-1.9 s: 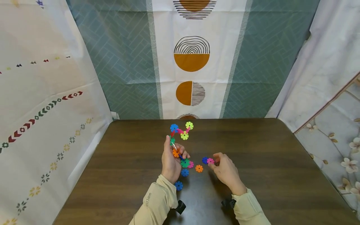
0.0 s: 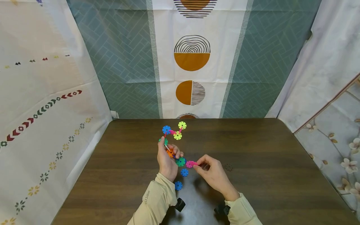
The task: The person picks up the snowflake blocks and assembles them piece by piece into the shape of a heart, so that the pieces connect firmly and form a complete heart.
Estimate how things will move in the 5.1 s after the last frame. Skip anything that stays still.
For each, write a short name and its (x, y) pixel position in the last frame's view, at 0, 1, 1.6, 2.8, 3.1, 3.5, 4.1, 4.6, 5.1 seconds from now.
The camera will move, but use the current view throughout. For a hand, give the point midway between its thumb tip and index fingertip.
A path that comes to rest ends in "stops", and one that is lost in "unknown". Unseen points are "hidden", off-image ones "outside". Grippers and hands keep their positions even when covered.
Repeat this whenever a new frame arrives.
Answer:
pink snowflake block: (192, 163) (190, 167) (189, 166) (189, 164) (189, 163) (190, 164) (189, 164) (189, 167) (187, 169)
left hand: (165, 143) (166, 143) (166, 143) (167, 144) (167, 143) (168, 144) (169, 143) (174, 142) (176, 140)
right hand: (193, 167) (188, 171) (187, 170) (190, 168) (190, 168) (190, 169) (189, 169) (198, 164) (207, 158)

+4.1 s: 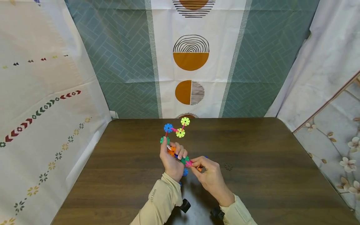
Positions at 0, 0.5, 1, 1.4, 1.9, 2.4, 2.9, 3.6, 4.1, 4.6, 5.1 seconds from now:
multicolored snowflake block chain: (170, 147) (169, 146) (169, 146) (169, 145) (170, 145) (171, 145) (165, 143) (160, 142) (162, 143) (164, 143) (165, 144)
pink snowflake block: (188, 164) (188, 166) (186, 169) (185, 169) (186, 169) (186, 169) (184, 165) (181, 161) (182, 162) (184, 163) (188, 163)
dark blue snowflake block: (205, 158) (205, 158) (205, 158) (204, 159) (207, 160) (204, 143) (194, 154) (188, 165) (188, 164) (189, 165) (192, 164)
left hand: (168, 142) (173, 141) (175, 139) (177, 141) (178, 142) (179, 141) (171, 136) (165, 133) (167, 135) (169, 134) (173, 135)
right hand: (189, 169) (197, 164) (207, 157) (203, 156) (205, 160) (203, 147) (193, 156) (187, 166) (188, 165) (188, 165) (190, 163)

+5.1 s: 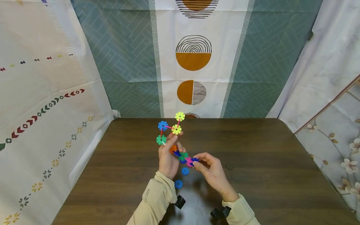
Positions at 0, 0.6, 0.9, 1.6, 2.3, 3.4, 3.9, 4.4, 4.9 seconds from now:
multicolored snowflake block chain: (167, 143) (171, 143) (169, 147) (172, 159) (170, 160) (173, 165) (175, 167) (176, 169) (177, 170)
pink snowflake block: (190, 161) (194, 156) (198, 156) (199, 160) (196, 172) (197, 184) (198, 189) (198, 192) (200, 194)
dark blue snowflake block: (194, 162) (200, 159) (204, 158) (204, 160) (201, 174) (202, 188) (202, 192) (202, 195) (204, 199)
orange snowflake block: (199, 167) (199, 167) (199, 167) (199, 167) (199, 167) (196, 140) (191, 136) stops
left hand: (175, 134) (165, 129) (157, 123) (168, 131) (165, 131) (175, 136) (179, 138) (180, 139) (182, 140)
right hand: (192, 161) (197, 159) (201, 157) (201, 157) (199, 162) (196, 141) (191, 137) stops

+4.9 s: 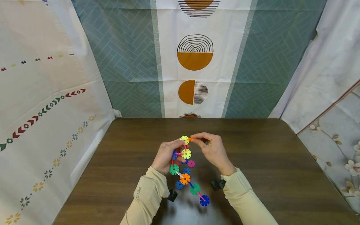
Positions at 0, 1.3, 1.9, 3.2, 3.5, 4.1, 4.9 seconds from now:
pink snowflake block: (201, 196) (196, 190) (196, 189) (200, 197) (200, 197) (199, 200) (193, 195)
dark blue snowflake block: (205, 201) (199, 194) (200, 193) (203, 201) (204, 201) (203, 204) (196, 200)
brown snowflake block: (232, 167) (232, 167) (232, 165) (200, 140) (200, 139) (199, 141) (194, 138)
right hand: (190, 139) (229, 167) (230, 166) (200, 140) (199, 140) (198, 141) (196, 144)

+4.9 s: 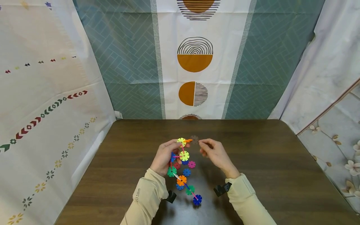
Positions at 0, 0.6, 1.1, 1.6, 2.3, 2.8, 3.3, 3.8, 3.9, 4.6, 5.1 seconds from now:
multicolored snowflake block chain: (175, 173) (175, 173) (174, 174) (174, 175) (175, 177) (176, 177) (176, 178) (177, 180) (177, 180) (179, 181) (180, 183)
pink snowflake block: (194, 196) (195, 194) (192, 197) (194, 198) (196, 201) (197, 201) (197, 202) (198, 204) (199, 205) (201, 205) (206, 197)
dark blue snowflake block: (197, 200) (198, 198) (195, 201) (197, 203) (200, 206) (200, 206) (201, 207) (201, 209) (203, 209) (205, 210) (210, 199)
orange snowflake block: (188, 141) (186, 140) (183, 139) (183, 140) (184, 141) (184, 141) (184, 141) (184, 143) (184, 143) (185, 143) (182, 145)
brown snowflake block: (195, 139) (192, 139) (189, 137) (188, 137) (189, 138) (189, 138) (189, 139) (190, 140) (190, 141) (190, 141) (186, 141)
pink snowflake block: (192, 164) (192, 164) (194, 163) (198, 144) (197, 140) (197, 140) (197, 141) (196, 142) (195, 142) (197, 141) (193, 143)
right hand: (197, 145) (189, 165) (194, 163) (197, 147) (196, 143) (196, 142) (196, 143) (195, 145) (195, 145) (195, 145) (190, 145)

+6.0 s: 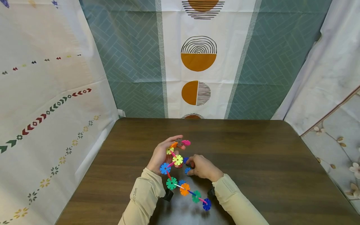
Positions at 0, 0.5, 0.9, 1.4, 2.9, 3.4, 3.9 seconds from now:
light blue snowflake block: (188, 171) (191, 168) (193, 148) (192, 147) (197, 143) stops
left hand: (176, 138) (177, 138) (176, 137) (177, 138) (181, 141) (182, 141) (184, 141)
right hand: (185, 170) (188, 168) (191, 148) (191, 146) (194, 140) stops

